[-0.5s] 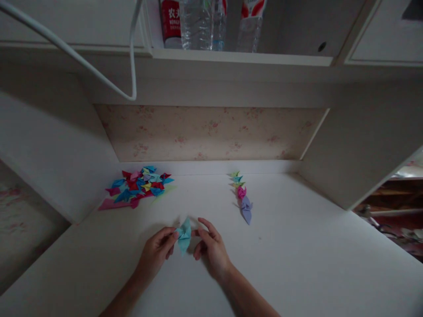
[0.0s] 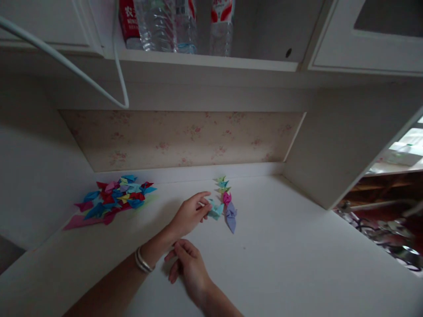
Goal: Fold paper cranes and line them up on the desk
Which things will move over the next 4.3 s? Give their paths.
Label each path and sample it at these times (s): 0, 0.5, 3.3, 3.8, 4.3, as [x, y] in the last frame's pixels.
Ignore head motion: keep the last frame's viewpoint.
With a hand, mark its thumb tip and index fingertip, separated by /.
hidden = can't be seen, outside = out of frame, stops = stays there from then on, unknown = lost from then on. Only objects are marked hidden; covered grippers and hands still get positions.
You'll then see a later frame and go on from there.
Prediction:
light teal paper crane: [215, 210] [240, 192] [241, 202] stops
left hand: [212, 205]/[211, 195] [239, 187]/[239, 187] [236, 196]/[236, 196] [239, 192]/[236, 196] [159, 220]/[154, 236]
right hand: [177, 242]/[171, 247] [170, 242]/[166, 256] unknown

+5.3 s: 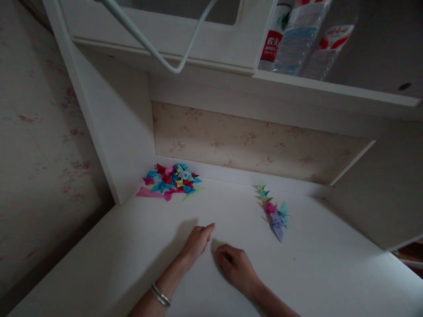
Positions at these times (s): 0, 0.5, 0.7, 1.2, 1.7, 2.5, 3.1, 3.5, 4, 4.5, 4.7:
large blue paper crane: [161, 187] [161, 187] [161, 187] [157, 180] [207, 205] [241, 236] [238, 238] [238, 239] [239, 235] [254, 235] [295, 236]
left hand: [215, 224]/[207, 240] [213, 223]/[207, 238] [211, 224]/[206, 238] [213, 227]/[206, 240] [215, 227]/[207, 238] [249, 239]/[246, 245] [246, 242]/[248, 244] [244, 242]/[247, 243] [246, 240]/[246, 241] [245, 243]/[240, 239] [243, 241]/[240, 241]
right hand: [221, 254]/[217, 260] [199, 196]/[195, 198] [173, 189]/[169, 188] [162, 184]/[162, 186] [212, 203]/[210, 204] [250, 231]/[243, 231] [246, 241]/[241, 239] unknown

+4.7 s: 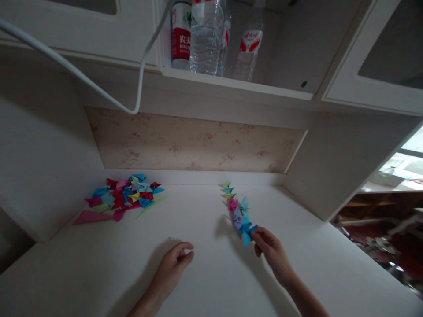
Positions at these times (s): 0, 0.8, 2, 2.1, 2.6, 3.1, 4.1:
left hand: [194, 251]/[194, 250] [192, 250]/[192, 251] [189, 256]/[192, 257] [191, 255]/[192, 257] [193, 254]/[195, 257] [193, 254]/[195, 257] [163, 231]/[165, 231]
right hand: [251, 234]/[250, 238] [252, 222]/[250, 223] [187, 248]/[184, 251] [189, 246]/[186, 250] [191, 245]/[189, 249] stops

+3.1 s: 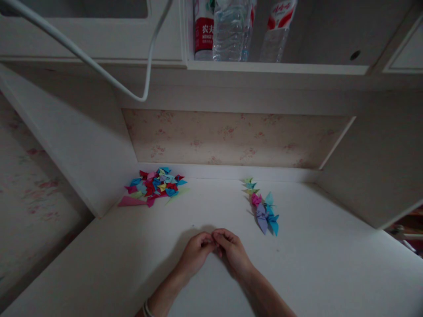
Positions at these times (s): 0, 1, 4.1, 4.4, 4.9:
left hand: [216, 242]/[218, 246] [188, 219]/[190, 218] [256, 179]/[254, 182] [248, 202]/[247, 206] [203, 232]/[200, 239]

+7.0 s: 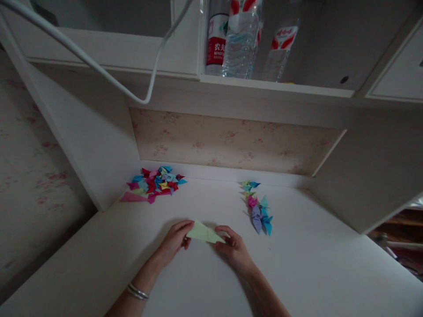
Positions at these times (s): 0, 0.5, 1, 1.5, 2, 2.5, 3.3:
light green folded paper triangle: [204, 232] [204, 233] [205, 233] [246, 245] [263, 245] [265, 245] [267, 244]
left hand: [195, 224]/[197, 227] [197, 226]/[198, 232] [203, 234]/[200, 241] [200, 230]/[201, 236] [200, 231]/[200, 237] [200, 232]/[201, 237] [201, 231]/[198, 241]
right hand: [215, 244]/[216, 232] [217, 234]/[218, 233] [219, 233]/[218, 233] [261, 243]/[260, 241] [279, 243]/[276, 237] [252, 239]/[249, 241] [203, 234]/[198, 240]

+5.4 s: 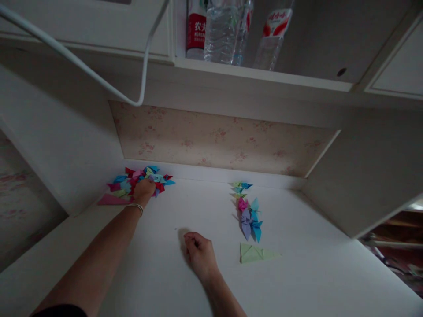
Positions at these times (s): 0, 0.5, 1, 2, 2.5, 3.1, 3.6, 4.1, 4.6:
pale aqua paper crane: [157, 179] [158, 179] [162, 186] [175, 209] [180, 258] [191, 235] [188, 235] [184, 236] [183, 238]
right hand: [187, 236]/[181, 240] [186, 237]/[180, 241] [186, 237]/[181, 240] [195, 228]/[191, 226] [182, 249]/[177, 241] [197, 231]/[194, 230] [194, 231]/[189, 231] [190, 234]/[184, 236] [188, 238]/[186, 245]

